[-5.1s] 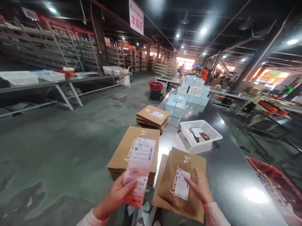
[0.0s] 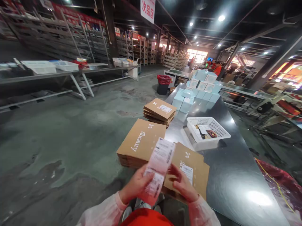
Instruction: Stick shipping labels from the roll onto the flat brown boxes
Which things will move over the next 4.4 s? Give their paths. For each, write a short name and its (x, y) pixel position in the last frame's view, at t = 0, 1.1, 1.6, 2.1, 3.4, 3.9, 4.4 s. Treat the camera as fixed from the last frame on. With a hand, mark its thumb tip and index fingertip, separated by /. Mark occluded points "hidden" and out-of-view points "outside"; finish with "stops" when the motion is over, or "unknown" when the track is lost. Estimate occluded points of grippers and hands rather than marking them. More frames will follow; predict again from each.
strip of shipping labels: (157, 169) hidden (131, 143) (142, 154) (135, 172) (129, 159) hidden
flat brown box: (142, 141) (142, 141) (146, 141) hidden (171, 154) (171, 154) hidden
right hand: (172, 179)/(172, 167) (140, 140)/(144, 132) unknown

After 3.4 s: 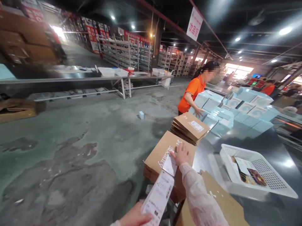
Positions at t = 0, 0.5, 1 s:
strip of shipping labels: (158, 198) (153, 176) hidden
left hand: (156, 213)/(159, 213) (161, 149)/(160, 153) unknown
right hand: (171, 151)/(177, 145) (182, 177)/(184, 168) unknown

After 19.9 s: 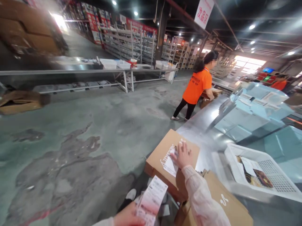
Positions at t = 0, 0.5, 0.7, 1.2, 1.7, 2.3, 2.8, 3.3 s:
strip of shipping labels: (151, 201) (162, 164) (165, 171) (176, 198) (171, 189) (154, 196) (162, 179) (171, 162)
flat brown box: (172, 160) (180, 165) (188, 173) outside outside outside outside hidden
flat brown box: hidden hidden hidden (175, 160) (175, 160) (175, 160) (177, 163) (222, 218)
left hand: (148, 222)/(154, 212) (165, 151)/(164, 148) unknown

